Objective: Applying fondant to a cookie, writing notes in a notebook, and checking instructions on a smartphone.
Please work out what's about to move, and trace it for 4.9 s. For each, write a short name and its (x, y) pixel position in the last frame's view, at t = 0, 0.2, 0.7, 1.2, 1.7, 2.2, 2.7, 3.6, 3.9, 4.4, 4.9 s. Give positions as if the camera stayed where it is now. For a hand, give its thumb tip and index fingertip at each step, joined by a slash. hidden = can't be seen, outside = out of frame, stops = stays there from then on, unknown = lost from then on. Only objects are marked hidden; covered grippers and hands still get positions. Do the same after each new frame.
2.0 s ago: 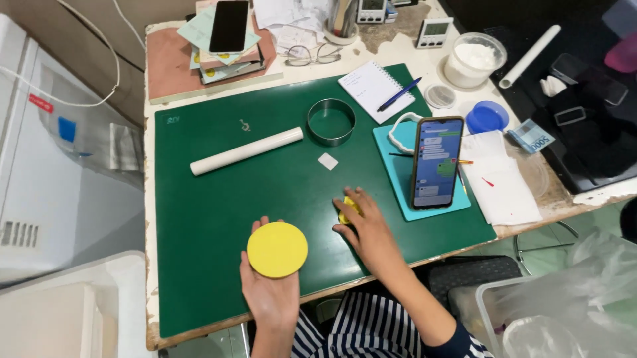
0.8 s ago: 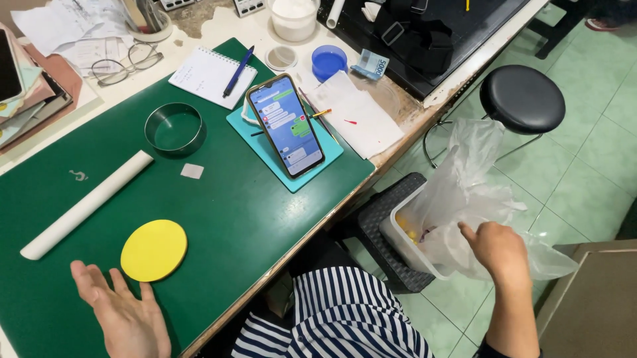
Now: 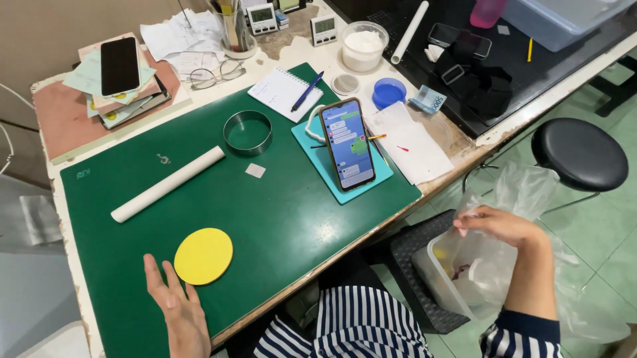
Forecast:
left hand: (172, 288)/(145, 256) (181, 290)/(146, 254) (221, 280)/(178, 249) (218, 288)/(171, 260) (218, 292)/(169, 264) (220, 291)/(170, 264) (217, 287)/(169, 264) (219, 277)/(170, 259) stops
right hand: (454, 221)/(464, 236) (478, 212)/(488, 231) (386, 173)/(378, 155) (360, 169)/(354, 162) (356, 172)/(354, 151) (354, 175)/(353, 148) (354, 174)/(353, 165) (352, 174)/(351, 151) (351, 175)/(350, 151) (353, 176)/(354, 175) (358, 171)/(354, 164)

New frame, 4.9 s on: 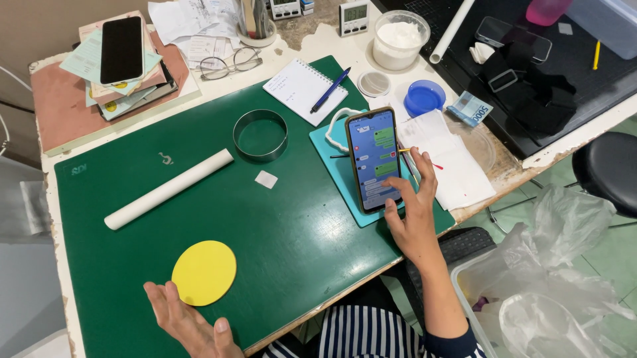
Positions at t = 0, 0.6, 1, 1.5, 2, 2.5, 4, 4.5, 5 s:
right hand: (389, 196)/(383, 185) (395, 199)/(381, 199) (394, 198)/(376, 185) (392, 196)/(377, 185) (398, 198)/(384, 177) (399, 202)/(378, 173) (399, 200)/(384, 177) (399, 199)/(387, 186) (396, 197)/(386, 185)

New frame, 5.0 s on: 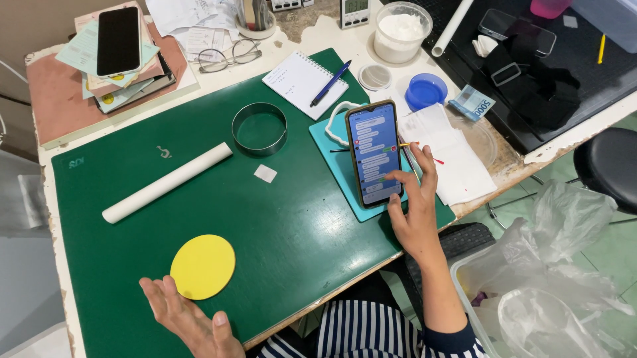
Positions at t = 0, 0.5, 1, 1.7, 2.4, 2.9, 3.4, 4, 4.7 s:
right hand: (396, 191)/(386, 180) (391, 195)/(378, 186) (391, 195)/(381, 164) (390, 194)/(381, 169) (390, 193)/(375, 184) (389, 196)/(378, 164) (388, 197)/(376, 175) (388, 197)/(377, 169) (389, 197)/(381, 168)

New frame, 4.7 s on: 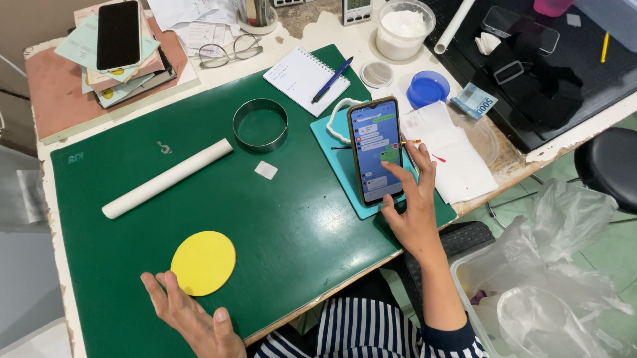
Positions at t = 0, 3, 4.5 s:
round yellow fondant-covered cookie: (203, 263) (207, 210) (215, 212)
pale green paper slip: (79, 47) (79, 47) (37, 76)
left hand: (216, 304)/(165, 276) (215, 264)/(196, 265) (1, 90)/(9, 94)

